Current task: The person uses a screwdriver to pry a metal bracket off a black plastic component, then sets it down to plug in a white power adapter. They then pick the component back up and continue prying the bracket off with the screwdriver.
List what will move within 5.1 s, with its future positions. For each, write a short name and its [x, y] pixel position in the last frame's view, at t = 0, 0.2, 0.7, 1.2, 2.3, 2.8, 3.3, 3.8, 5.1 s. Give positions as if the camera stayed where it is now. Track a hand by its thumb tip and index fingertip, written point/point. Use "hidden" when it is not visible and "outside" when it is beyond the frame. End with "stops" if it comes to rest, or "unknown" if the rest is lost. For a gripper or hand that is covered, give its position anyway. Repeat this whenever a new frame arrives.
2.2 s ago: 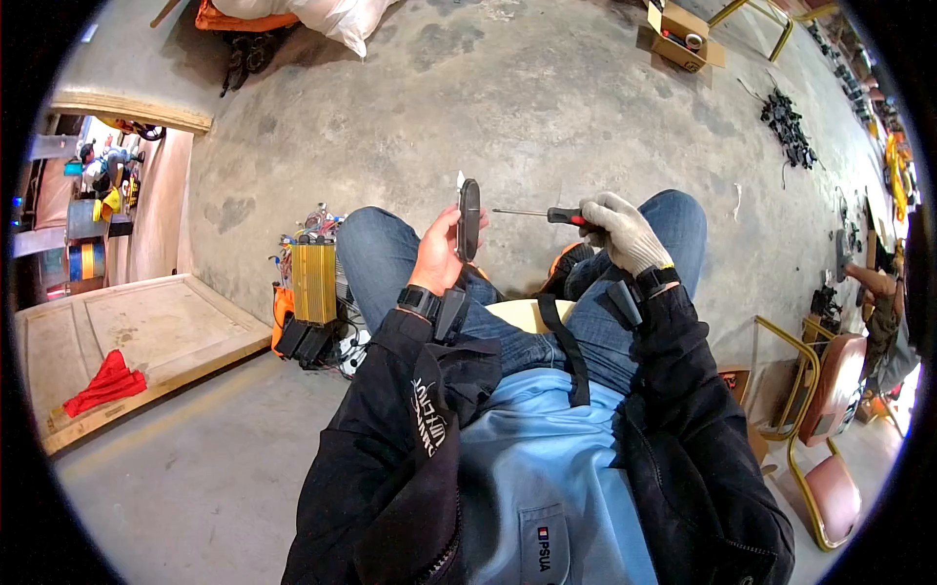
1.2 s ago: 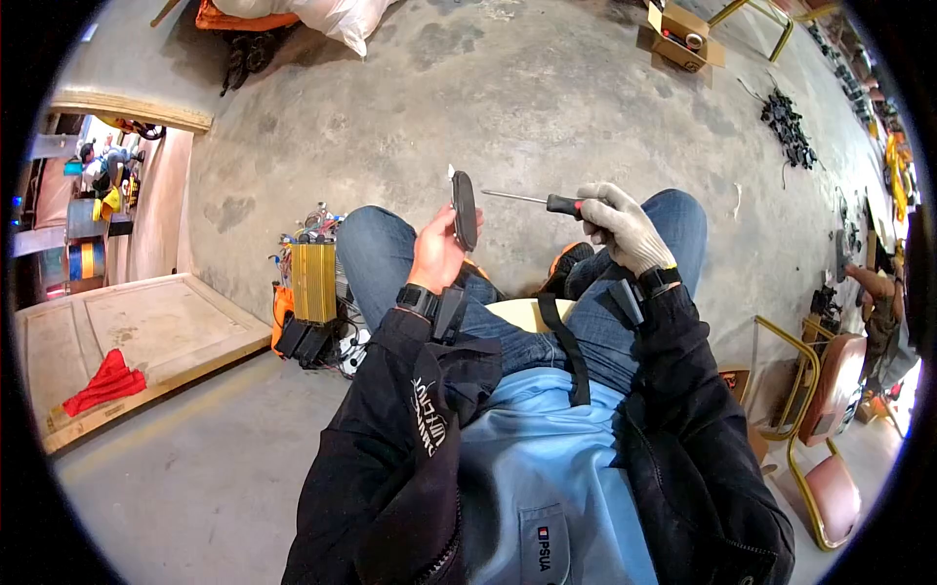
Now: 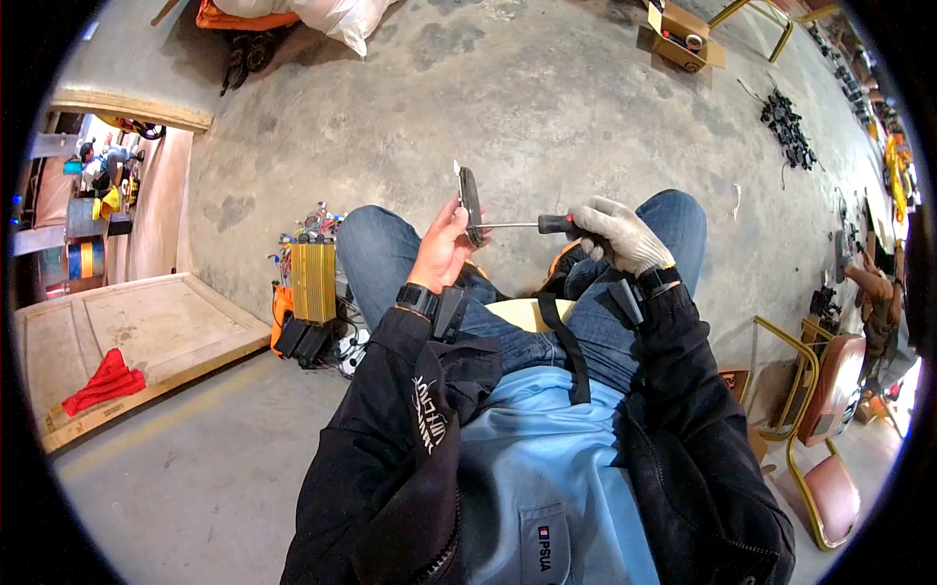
black plastic component with metal bracket: [470, 205] [471, 203] [446, 199] [451, 196] [470, 205] stops
left hand: [462, 206]/[468, 192] [462, 206]/[467, 190] [442, 207]/[439, 183] [446, 204]/[441, 180] [465, 209]/[462, 188] [463, 209]/[461, 191] stops
right hand: [579, 208]/[574, 214] [582, 200]/[575, 219] [575, 201]/[567, 216] [579, 199]/[569, 212] [593, 193]/[582, 211] [582, 212]/[573, 219] [578, 210]/[572, 207] [587, 196]/[573, 203] [586, 198]/[577, 204]

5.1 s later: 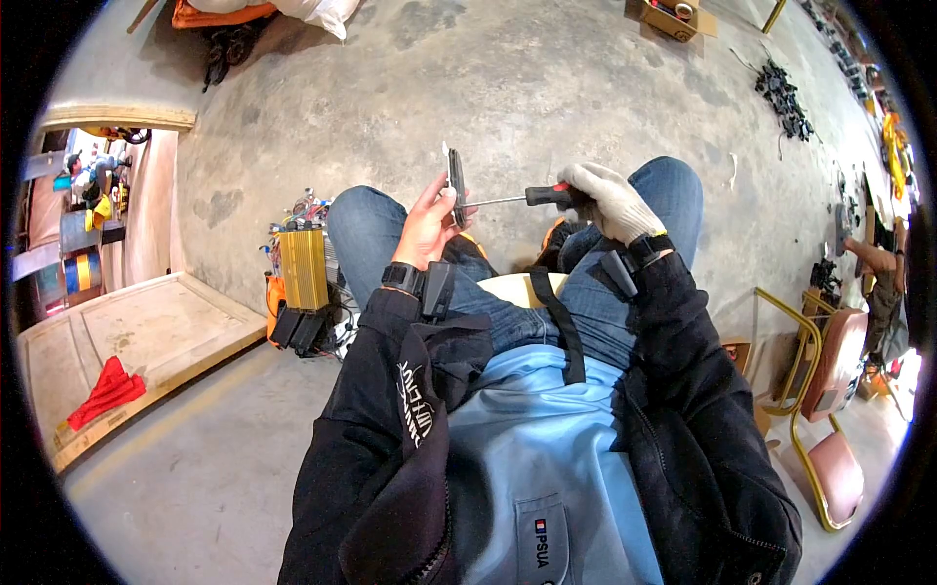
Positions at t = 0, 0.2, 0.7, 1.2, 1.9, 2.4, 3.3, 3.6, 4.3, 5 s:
black plastic component with metal bracket: [457, 187] [457, 187] [454, 188] [455, 187] [454, 186] [451, 187] [434, 183] [438, 183] stops
screwdriver with black and red handle: [530, 196] [530, 199] [529, 193] [528, 197] [528, 195] [534, 190] [536, 190] [535, 189] [537, 183] [542, 176]

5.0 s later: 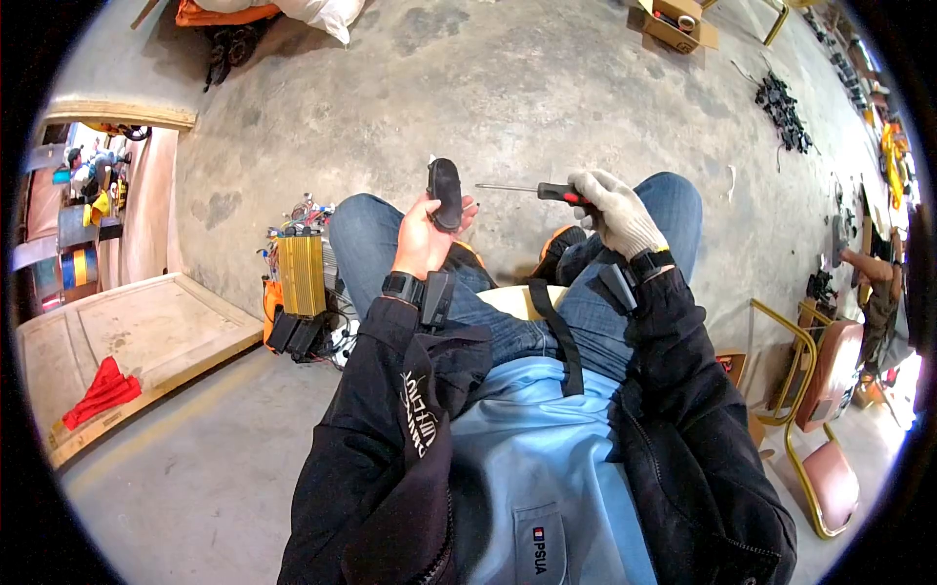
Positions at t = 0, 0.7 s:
screwdriver with black and red handle: [543, 190] [533, 209]
right hand: [582, 172]/[573, 180] [570, 196]/[562, 191]

